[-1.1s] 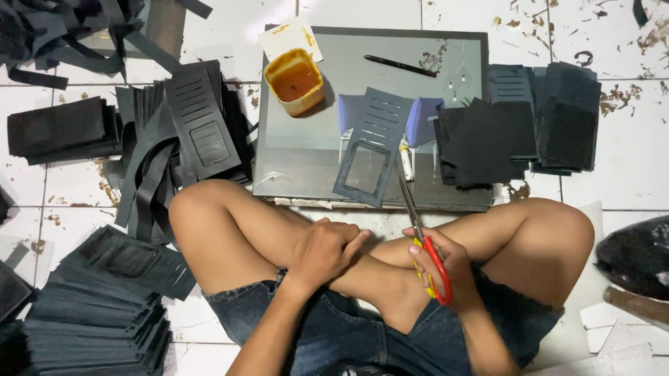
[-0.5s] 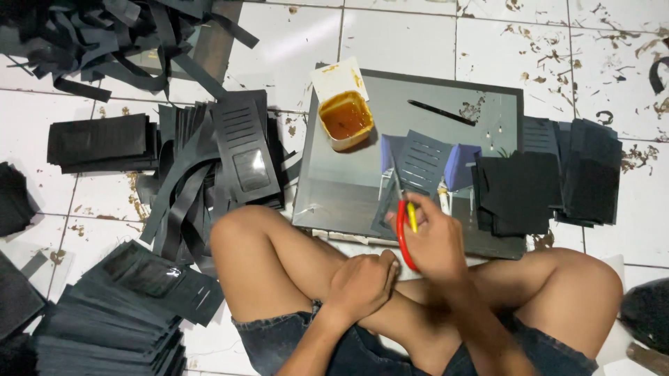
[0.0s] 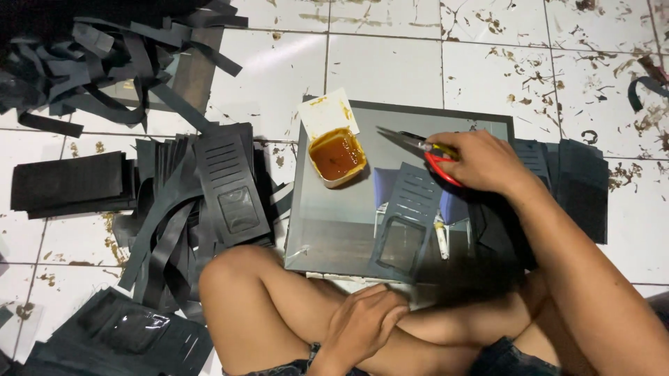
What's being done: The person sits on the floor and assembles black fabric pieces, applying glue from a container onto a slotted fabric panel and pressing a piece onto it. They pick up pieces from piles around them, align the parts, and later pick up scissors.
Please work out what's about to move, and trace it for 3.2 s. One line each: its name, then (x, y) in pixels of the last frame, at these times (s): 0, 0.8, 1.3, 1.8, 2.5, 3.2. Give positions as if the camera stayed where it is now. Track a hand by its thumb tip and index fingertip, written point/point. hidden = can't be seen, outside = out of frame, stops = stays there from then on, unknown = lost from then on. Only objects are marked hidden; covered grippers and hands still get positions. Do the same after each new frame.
red and yellow handled scissors: (429, 150) (474, 119) (484, 128) stops
slotted dark fabric panel with window: (406, 221) (406, 221) (406, 221) (390, 219) (403, 224) (416, 247)
small white glue applicator: (442, 240) (442, 240) (435, 237) (441, 253) (399, 191) (351, 167)
left hand: (402, 308)/(399, 309) (384, 304)/(373, 315) (377, 241)/(394, 216) (381, 222)/(388, 194) (388, 225)/(388, 199) (384, 238)/(395, 218)
right hand: (441, 165)/(434, 140) (490, 135)/(479, 112) (432, 249)/(441, 232) (454, 257)/(447, 252) (413, 197)/(414, 184) (353, 161)/(354, 155)

